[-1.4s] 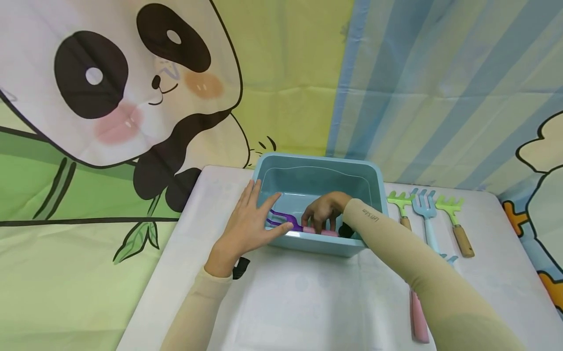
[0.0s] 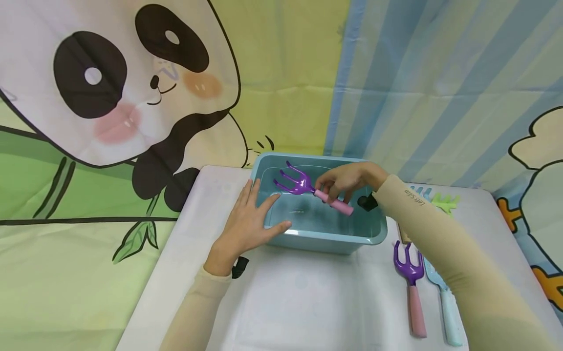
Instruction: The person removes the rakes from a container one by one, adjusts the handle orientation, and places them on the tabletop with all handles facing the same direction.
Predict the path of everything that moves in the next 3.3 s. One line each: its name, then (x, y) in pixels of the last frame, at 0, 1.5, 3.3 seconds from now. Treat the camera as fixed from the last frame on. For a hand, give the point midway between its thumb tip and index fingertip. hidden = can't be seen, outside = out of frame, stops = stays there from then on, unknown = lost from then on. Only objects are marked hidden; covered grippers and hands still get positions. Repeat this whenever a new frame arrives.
purple rake with pink handle: (315, 192) (395, 196) hidden
right hand: (320, 200) (397, 207) unknown

